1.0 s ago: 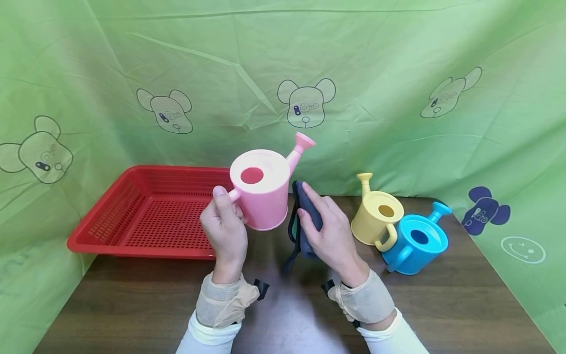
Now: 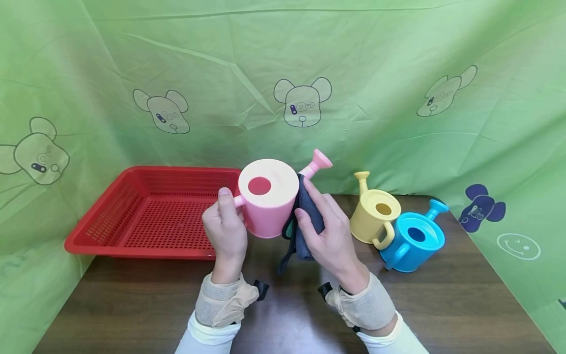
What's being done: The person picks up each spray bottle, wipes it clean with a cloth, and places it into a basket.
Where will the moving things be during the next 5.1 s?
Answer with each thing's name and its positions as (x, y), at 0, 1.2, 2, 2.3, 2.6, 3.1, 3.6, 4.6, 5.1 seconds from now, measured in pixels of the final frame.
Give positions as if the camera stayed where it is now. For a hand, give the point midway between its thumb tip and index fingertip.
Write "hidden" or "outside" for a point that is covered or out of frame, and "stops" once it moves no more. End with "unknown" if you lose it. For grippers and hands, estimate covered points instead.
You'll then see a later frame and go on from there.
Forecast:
pink watering can: (268, 197) (253, 187) (257, 192) (263, 194) (266, 196) stops
dark gray cloth: (305, 216) (297, 226) (324, 206) (333, 202) (333, 202) (333, 201) (330, 202) (325, 207) (317, 213)
left hand: (236, 207) (218, 206) (223, 206) (229, 208) (232, 209) (236, 209) stops
right hand: (307, 199) (295, 207) (330, 187) (343, 183) (342, 184) (343, 184) (340, 185) (332, 190) (321, 197)

